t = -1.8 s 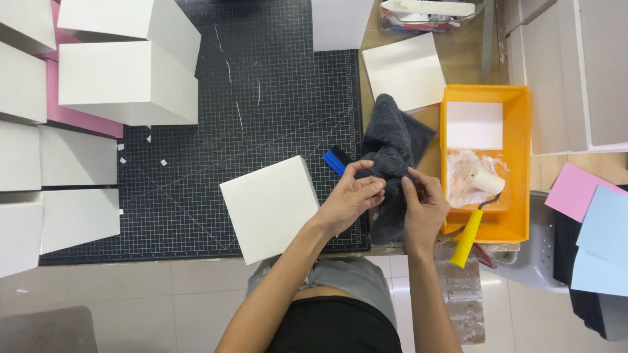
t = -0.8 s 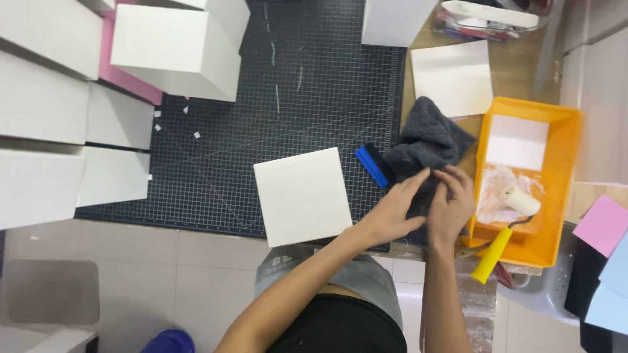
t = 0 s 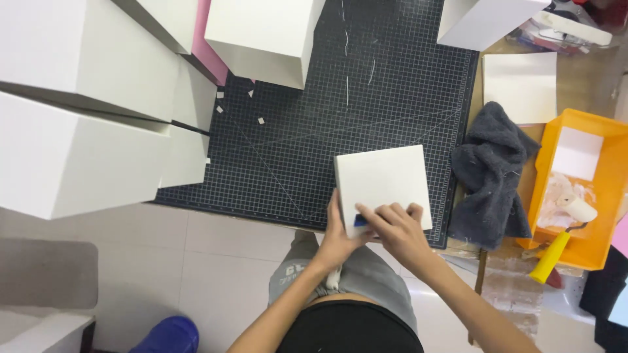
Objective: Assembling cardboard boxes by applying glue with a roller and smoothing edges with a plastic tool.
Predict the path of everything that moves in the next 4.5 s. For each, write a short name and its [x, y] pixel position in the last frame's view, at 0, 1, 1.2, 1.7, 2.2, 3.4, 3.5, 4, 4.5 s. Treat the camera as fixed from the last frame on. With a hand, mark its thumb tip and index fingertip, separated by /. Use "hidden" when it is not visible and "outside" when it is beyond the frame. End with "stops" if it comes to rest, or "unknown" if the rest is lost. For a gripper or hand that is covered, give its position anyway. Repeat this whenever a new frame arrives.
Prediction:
white cardboard box: [382, 189] [388, 207] [388, 207] [388, 207] [388, 207] [385, 198] [384, 199] [384, 198] [389, 206]
blue plastic scraper: [362, 220] [404, 176] [403, 177] [406, 178] [407, 179] [363, 229] [375, 229] [401, 227] [376, 225]
left hand: [377, 240]/[334, 190] [346, 167]/[347, 163] [348, 169]/[348, 166] [350, 181]/[351, 178] [351, 203]/[352, 199] [351, 178]/[338, 158] [348, 178]/[338, 157] [346, 177]/[342, 153] [344, 184]/[345, 162]
right hand: [370, 226]/[359, 207] [413, 172]/[416, 162] [411, 172]/[414, 165] [410, 173]/[414, 167] [411, 173]/[414, 167] [360, 237]/[376, 217] [371, 238]/[389, 219] [404, 244]/[400, 228] [373, 223]/[354, 220]

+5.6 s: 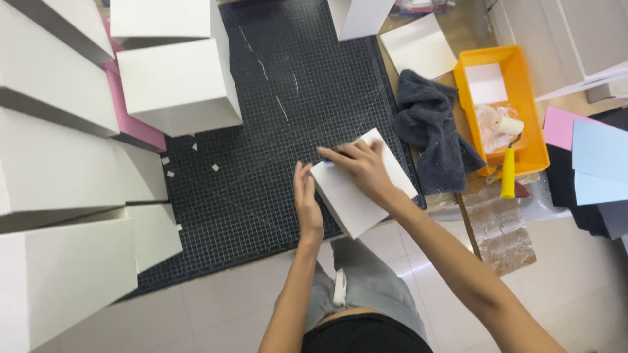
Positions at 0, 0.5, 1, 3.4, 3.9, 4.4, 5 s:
white cardboard box: [362, 183] [363, 180] [361, 185] outside stops
white cardboard box: [179, 84] [179, 84] [179, 84] [180, 75] [238, 125] [355, 177] [356, 178]
blue plastic scraper: [331, 161] [331, 185] [353, 140] [426, 144] [441, 153] stops
glue roller with yellow handle: [509, 148] [509, 148] [509, 148] hidden [515, 138] [521, 139] [529, 138]
left hand: [308, 176]/[300, 162] [362, 202]/[304, 167] [352, 202]/[312, 162] [211, 78]/[192, 102] [242, 176]/[239, 164] [318, 199]/[308, 196] [283, 201]/[285, 198]
right hand: [342, 157]/[321, 153] [339, 177]/[320, 184] [360, 147]/[351, 128] [407, 151]/[421, 128] [483, 124]/[509, 105] [528, 153]/[523, 145] [540, 142]/[536, 136]

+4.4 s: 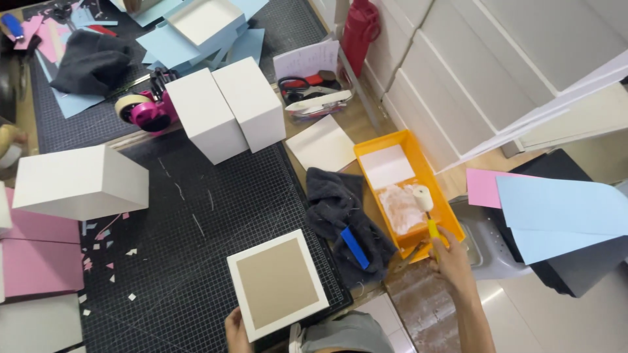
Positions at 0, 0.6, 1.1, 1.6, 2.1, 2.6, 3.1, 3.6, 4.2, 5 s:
white cardboard box: [278, 283] [276, 285] [276, 285] [280, 283] [281, 289] [285, 290] [282, 290] [284, 292] [287, 289] [292, 283]
glue roller with yellow handle: [431, 220] [431, 223] [408, 192] [423, 224] [303, 308] [302, 327] [275, 271] [271, 327] [223, 324] outside
left hand: [247, 312]/[240, 307] [196, 328]/[202, 322] [202, 322]/[205, 313] [240, 275]/[223, 259] [222, 291]/[219, 283] [217, 294]/[219, 285] [222, 299]/[198, 292] outside/[216, 326] outside/[223, 325] [276, 352]/[227, 322]
right hand: [435, 237]/[433, 226] [434, 230]/[434, 222] [419, 206]/[414, 191] [434, 235]/[428, 222] [329, 337]/[323, 302] [326, 351]/[318, 330] [297, 287]/[289, 269] [295, 352]/[285, 322] [251, 345]/[243, 318] outside

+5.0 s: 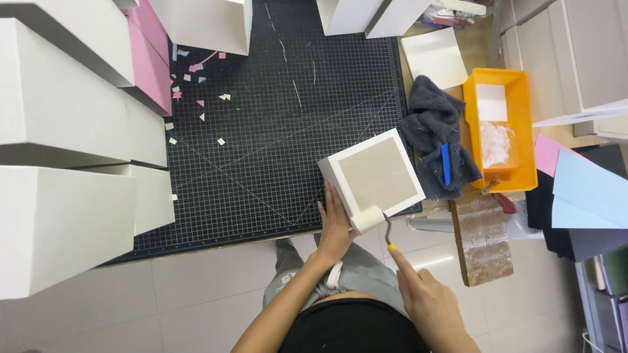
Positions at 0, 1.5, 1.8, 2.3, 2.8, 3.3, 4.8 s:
white cardboard box: [373, 178] [331, 184] [330, 181] [329, 183] [328, 188] [332, 188] [351, 167]
glue roller with yellow handle: [390, 244] [407, 233] [395, 239] [394, 236] [340, 201] [374, 183] [364, 221]
left hand: [371, 225]/[332, 187] [317, 239]/[322, 225] [315, 241]/[325, 227] [314, 245]/[326, 229] [314, 244]/[320, 228] [317, 248]/[325, 231] [353, 225]/[354, 220]
right hand: [399, 279]/[394, 249] [437, 247]/[415, 235] [426, 255]/[400, 240] [425, 249]/[401, 238] [368, 209]/[346, 200] [404, 191]/[381, 179] [384, 239]/[368, 225]

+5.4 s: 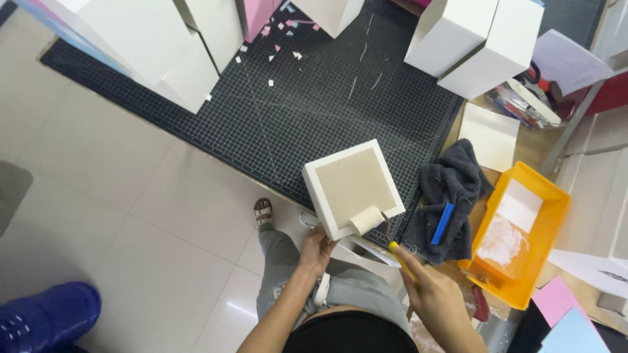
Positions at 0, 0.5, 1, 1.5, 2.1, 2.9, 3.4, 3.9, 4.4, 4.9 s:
white cardboard box: [354, 189] [348, 191] [349, 190] [348, 190] [328, 181] [316, 183] [316, 182] [315, 181] [353, 140] [353, 140]
glue roller with yellow handle: [391, 243] [389, 180] [400, 174] [423, 223] [336, 209] [514, 276] [509, 276] stops
white square paper sheet: [489, 136] [489, 136] [489, 136] [489, 136] [489, 136] [489, 136] [489, 136] [484, 126] [418, 176] [348, 169]
left hand: [329, 230]/[330, 222] [321, 226]/[326, 224] [322, 224]/[328, 221] [325, 229]/[324, 226] [287, 207]/[288, 202] [286, 209]/[289, 204] unknown
right hand: [402, 276]/[397, 250] [392, 209]/[388, 187] [404, 203]/[400, 178] [429, 257]/[425, 226] [366, 220]/[343, 208] [503, 289]/[512, 283] [484, 129]/[522, 130] [499, 130]/[510, 124] [463, 178]/[459, 181] [386, 168]/[384, 174]

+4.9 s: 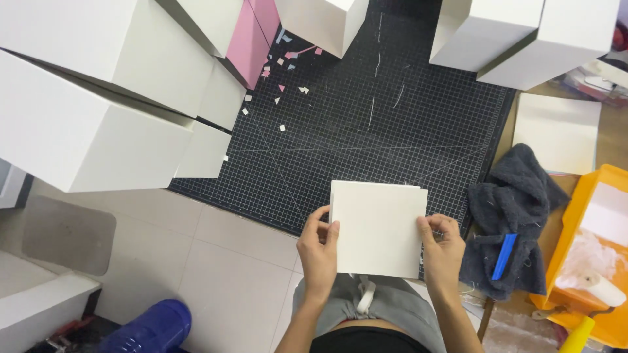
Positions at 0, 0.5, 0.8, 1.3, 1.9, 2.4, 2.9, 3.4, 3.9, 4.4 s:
left hand: [337, 224]/[333, 209] [335, 223]/[335, 202] [337, 222]/[335, 201] [336, 224]/[335, 203] [334, 226]/[334, 207] [343, 252]/[328, 216] [343, 265]/[333, 223] [342, 263]/[333, 227] [334, 262]/[326, 230] [409, 271]/[426, 241]
right hand: [423, 220]/[421, 226] [419, 216]/[419, 224] [420, 216]/[421, 223] [417, 218]/[418, 227] [415, 220]/[419, 225] [399, 249]/[417, 227] [397, 267]/[414, 224] [397, 267]/[413, 229] [397, 265]/[413, 229] [495, 244]/[524, 244]

